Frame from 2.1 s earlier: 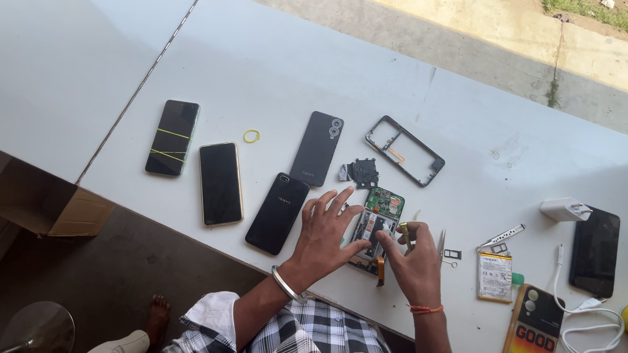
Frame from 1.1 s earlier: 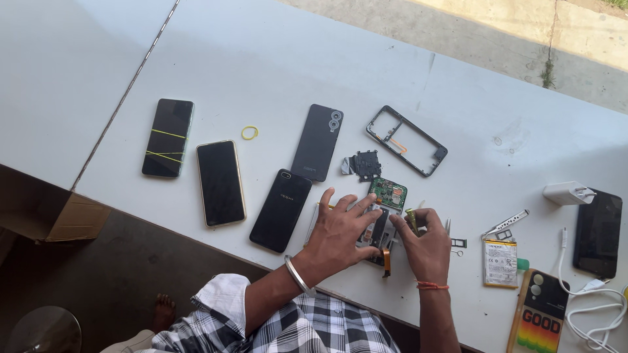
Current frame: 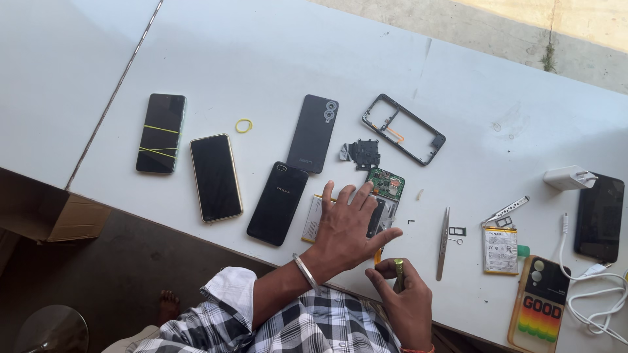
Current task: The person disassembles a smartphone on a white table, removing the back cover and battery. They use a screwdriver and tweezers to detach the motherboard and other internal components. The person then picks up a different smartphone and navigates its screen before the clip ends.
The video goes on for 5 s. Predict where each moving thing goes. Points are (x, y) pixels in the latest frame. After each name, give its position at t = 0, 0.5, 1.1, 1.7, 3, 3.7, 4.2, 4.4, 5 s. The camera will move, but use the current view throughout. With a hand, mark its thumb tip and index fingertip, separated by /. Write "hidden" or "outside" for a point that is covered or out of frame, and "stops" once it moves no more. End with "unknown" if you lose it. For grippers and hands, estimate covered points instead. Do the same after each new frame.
yellow-green screwdriver: (399, 274) (409, 275) (422, 236) (402, 199) (408, 202) (419, 206) (444, 207) (453, 212) (436, 226)
opened phone chassis with orange cable: (380, 214) (382, 211) (378, 214) (379, 213) (377, 212) (380, 209) (382, 212) (381, 212) (380, 237)
left hand: (396, 234)/(372, 203) (395, 229)/(378, 206) (373, 222)/(369, 210) (368, 221)/(364, 211) (368, 225)/(363, 214) (373, 241)/(386, 225) (379, 252)/(392, 234) (382, 258)/(386, 222) (385, 224)/(379, 189)
right hand: (370, 271)/(379, 269) (388, 266)/(390, 250) (399, 227)/(406, 218) (389, 202)/(398, 197) (391, 200)/(410, 196) (396, 206)/(407, 198) (400, 205)/(432, 192) (443, 220)/(435, 208) (436, 223)/(435, 217)

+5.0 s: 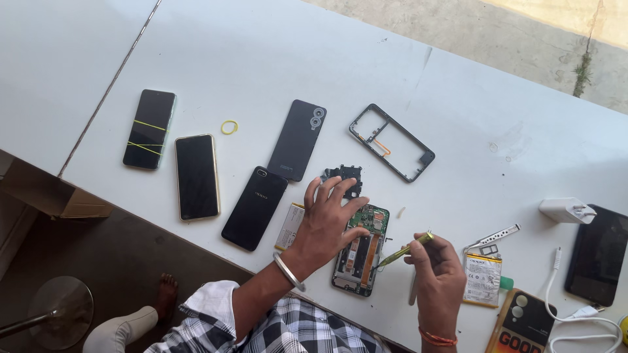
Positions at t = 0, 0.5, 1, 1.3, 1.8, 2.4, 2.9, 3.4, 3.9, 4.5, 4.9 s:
yellow-green screwdriver: (404, 251) (408, 203) (412, 203) (454, 222) (402, 204) stops
straight metal tweezers: (413, 288) (413, 288) (413, 288) (413, 288) (414, 284) (385, 240) (379, 226) (382, 222) (401, 300) stops
curved perforated tweezers: (494, 237) (494, 237) (494, 237) (494, 237) (494, 237) (494, 237) (494, 237) (494, 237) (494, 237) (421, 235) (398, 230)
right hand: (420, 242)/(421, 235) (422, 208)/(428, 203) (422, 201)/(435, 200) (467, 211)/(475, 202) (418, 267)/(437, 268) (395, 238)/(396, 222) (394, 225)/(395, 218) (395, 221)/(394, 215) (482, 262)/(482, 251) (419, 244)/(424, 225) (393, 226)/(395, 211)

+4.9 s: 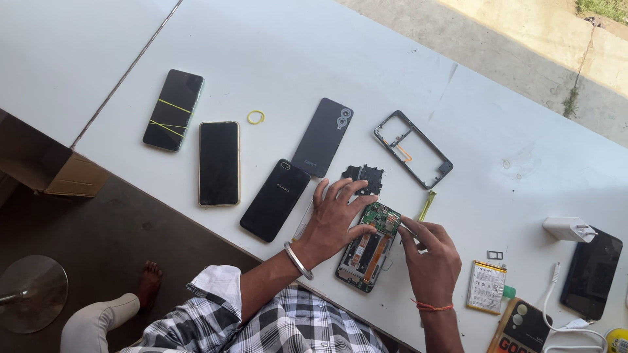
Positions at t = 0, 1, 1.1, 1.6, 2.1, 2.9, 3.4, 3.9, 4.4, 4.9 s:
curved perforated tweezers: (412, 233) (411, 231) (410, 233) (408, 236) (403, 235) (408, 227) (410, 226) (416, 228) (413, 226) (419, 220)

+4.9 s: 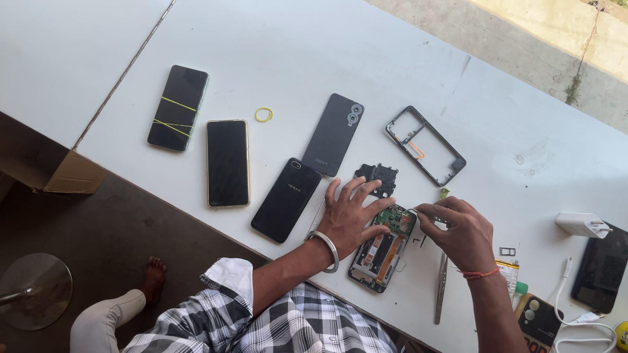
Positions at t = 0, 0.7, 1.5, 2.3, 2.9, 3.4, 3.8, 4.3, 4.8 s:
curved perforated tweezers: (435, 220) (437, 220) (440, 216) (447, 252) hidden hidden hidden hidden hidden
green motherboard: (396, 220) (396, 220) (394, 221) (392, 227) (396, 210) (395, 206) (398, 203) stops
opened phone chassis with orange cable: (382, 248) (378, 249) (376, 250) (373, 246) (378, 240) (379, 238) (384, 238) stops
left hand: (388, 235)/(392, 204) (385, 236)/(388, 200) (383, 237)/(387, 214) (369, 228)/(374, 225) (376, 235)/(373, 188) (375, 236)/(376, 206) (386, 227)/(381, 209) (388, 216)/(378, 209) (387, 213)/(379, 206)
right hand: (421, 218)/(418, 210) (419, 220)/(417, 212) (419, 221)/(416, 213) (424, 248)/(442, 239) (402, 218)/(406, 208) (404, 212)/(409, 205) stops

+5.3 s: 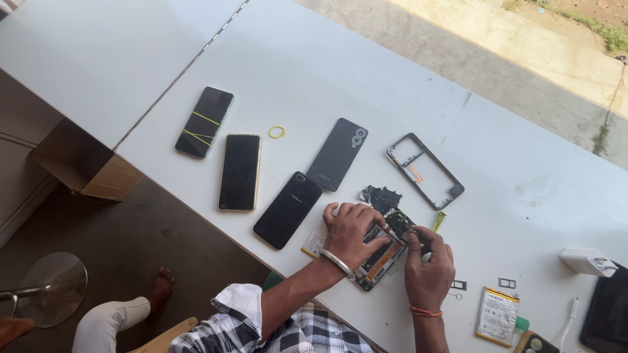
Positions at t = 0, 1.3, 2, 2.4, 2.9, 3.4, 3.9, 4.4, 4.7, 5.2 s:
green motherboard: (400, 224) (434, 229) (424, 238) stops
smartphone in gold-edged case: (239, 173) (239, 173) (269, 190) (353, 254) (354, 240) (352, 229) (348, 226) (306, 201) (297, 177) (303, 190)
left hand: (387, 243)/(380, 223) (386, 242)/(382, 226) (292, 183)/(252, 142) (349, 216)/(343, 188) (333, 197)/(353, 209) (332, 186)/(354, 206) (330, 189)/(350, 202) (288, 205)/(312, 187) (283, 218)/(295, 171) (291, 234)/(297, 183)
right hand: (411, 235)/(418, 229) (446, 240)/(451, 235) (386, 243)/(379, 233) (387, 240)/(347, 226) (399, 235)/(339, 226) (341, 276)/(358, 224) (342, 254)/(354, 220) (322, 272)/(330, 244) (404, 268)/(416, 253) (402, 248)/(415, 237)

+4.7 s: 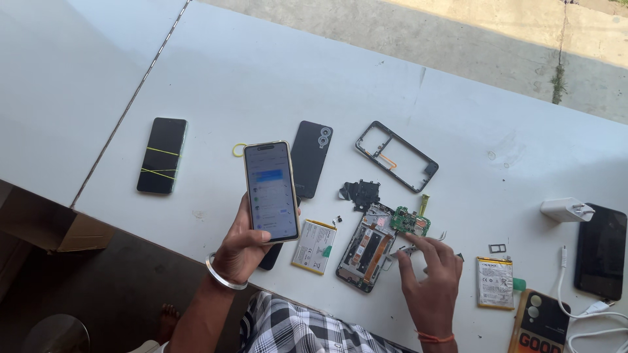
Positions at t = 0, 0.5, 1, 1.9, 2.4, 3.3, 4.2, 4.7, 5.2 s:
smartphone in gold-edged case: (271, 192) (282, 203) (284, 210) (288, 223) (279, 230) (296, 224) (301, 224) (303, 214) (303, 207)
left hand: (266, 238)/(269, 184) (278, 251)/(275, 196) (285, 265)/(275, 200) (289, 249)/(278, 210) (264, 215)/(278, 211) (276, 217)/(292, 206) (287, 225)/(298, 208) (283, 201)/(298, 198) (285, 204)/(297, 197)
right hand: (399, 255)/(407, 237) (393, 236)/(403, 221) (394, 233)/(403, 220) (396, 230)/(404, 219) (397, 230)/(405, 219) (397, 231)/(404, 220) (398, 233)/(404, 224) stops

